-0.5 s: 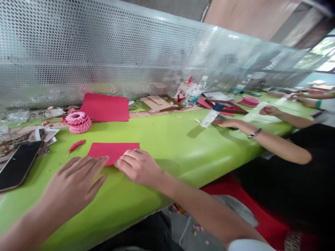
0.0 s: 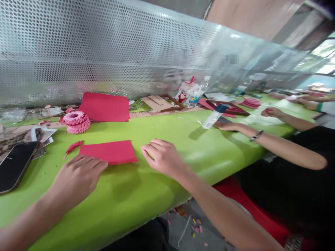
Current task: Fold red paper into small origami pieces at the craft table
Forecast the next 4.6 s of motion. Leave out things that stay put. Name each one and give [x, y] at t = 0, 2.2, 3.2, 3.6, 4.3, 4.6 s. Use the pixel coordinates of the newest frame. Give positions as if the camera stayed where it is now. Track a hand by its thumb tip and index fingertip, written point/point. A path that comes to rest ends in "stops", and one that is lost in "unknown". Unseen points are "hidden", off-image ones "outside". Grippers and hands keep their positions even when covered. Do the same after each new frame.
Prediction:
red paper sheet: [108, 153] [112, 153] [120, 172] [119, 169] [118, 165] [121, 175]
left hand: [95, 168]/[104, 167] [50, 205]/[58, 213] [108, 201]/[110, 188] [100, 194]/[104, 191] [92, 127]/[94, 120] [115, 181]/[115, 161]
right hand: [142, 150]/[141, 153] [137, 156]/[134, 159] [146, 186]/[137, 168] [147, 177]/[139, 176] [135, 164]/[127, 154] [135, 174]/[128, 162]

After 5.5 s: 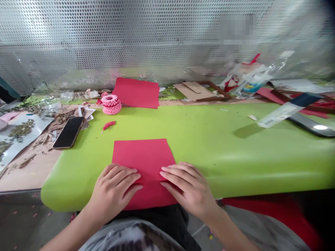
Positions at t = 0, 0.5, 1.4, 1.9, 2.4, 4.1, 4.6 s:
red paper sheet: [146, 171] [148, 156] [149, 130] [135, 132] [138, 132] [145, 135] [145, 134]
left hand: [140, 183]/[142, 177] [154, 139]/[153, 138] [121, 127]/[132, 123] [121, 125]/[126, 124] [127, 129]/[133, 125] [123, 136]/[127, 134] [117, 132]/[123, 132]
right hand: [166, 180]/[159, 174] [172, 137]/[164, 137] [186, 108]/[181, 106] [135, 124]/[134, 125] [135, 127]/[136, 129] [165, 127]/[161, 129] [197, 113]/[191, 112]

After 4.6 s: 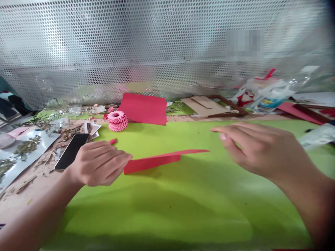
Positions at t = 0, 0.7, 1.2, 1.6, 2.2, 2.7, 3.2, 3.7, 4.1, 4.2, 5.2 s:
red paper sheet: [155, 162] [176, 135] [152, 154] [151, 166] [162, 174] [166, 192] [176, 169] [158, 164] [155, 170] [152, 168] [156, 167]
left hand: [123, 158]/[130, 159] [122, 137]/[129, 134] [139, 146]/[137, 152] [142, 146]/[135, 154] [143, 155]/[145, 145] [142, 168]/[154, 165] [193, 130]/[205, 119] [141, 165]/[146, 151] [142, 158]/[143, 153] [142, 154]/[143, 149] [146, 152]/[147, 140]
right hand: [217, 139]/[207, 136] [195, 125]/[190, 128] [169, 141]/[168, 137] [146, 152]/[143, 146] [187, 143]/[180, 136] [170, 181]/[158, 162] [183, 144]/[178, 137] [185, 151]/[189, 131] [151, 154]/[152, 138] [150, 152]/[150, 138] [155, 148]/[150, 137]

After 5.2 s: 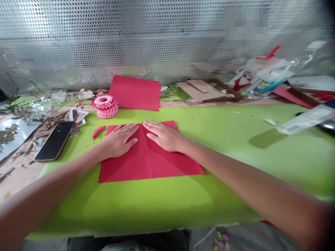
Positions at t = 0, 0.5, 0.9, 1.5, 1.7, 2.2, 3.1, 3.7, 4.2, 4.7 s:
red paper sheet: [147, 153] [147, 154] [147, 154] [146, 146] [146, 146] [125, 149] [123, 146] stops
red paper half sheet: hidden hidden hidden hidden hidden [164, 143] [169, 134] stops
left hand: [137, 139]/[138, 126] [139, 139]/[138, 126] [138, 141]/[138, 127] [140, 148]/[139, 131] [141, 147]/[139, 131] [136, 149]/[135, 132] [80, 96]/[92, 100] unknown
right hand: [147, 135]/[142, 124] [145, 134]/[142, 124] [146, 134]/[141, 124] [149, 141]/[148, 127] [149, 140]/[147, 127] [150, 140]/[148, 127] [138, 97]/[131, 101] [112, 91]/[107, 99] [114, 93]/[110, 96] [111, 93]/[110, 95]

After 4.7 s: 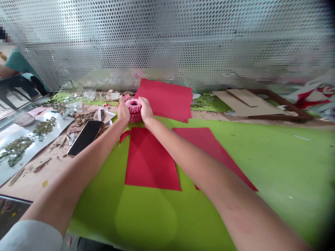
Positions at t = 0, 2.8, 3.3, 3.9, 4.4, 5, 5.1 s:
red paper sheet: [151, 159] [173, 149] [172, 150] [172, 151] [172, 151] [172, 152] [173, 155]
red paper half sheet: [212, 153] [165, 100] [164, 98] [170, 99] stops
left hand: [120, 94]/[132, 98] [167, 172]/[167, 147] [165, 170]/[166, 147] unknown
right hand: [139, 96]/[136, 99] [178, 107]/[188, 93] [194, 114]/[187, 113] [198, 121]/[192, 120] unknown

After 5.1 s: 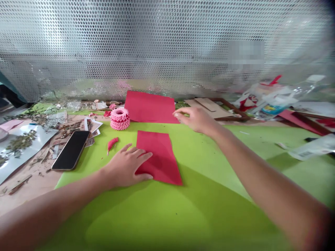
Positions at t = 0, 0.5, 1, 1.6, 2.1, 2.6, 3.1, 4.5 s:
red paper sheet: [157, 156] [152, 143] [174, 122] [183, 118] [171, 131] [156, 147] [149, 150] [143, 155]
small curved red origami piece: [113, 143] [114, 142] [115, 141] [144, 131] [143, 126] stops
left hand: [154, 177]/[152, 153] [142, 146]/[141, 137] [118, 144]/[114, 140] [141, 132]/[143, 129] [136, 130]/[138, 121] [140, 163]/[142, 164] [133, 142]/[132, 145] [129, 145]/[134, 146]
right hand: [176, 116]/[173, 117] [167, 152]/[154, 139] [184, 113]/[182, 111] [194, 107]/[193, 106] unknown

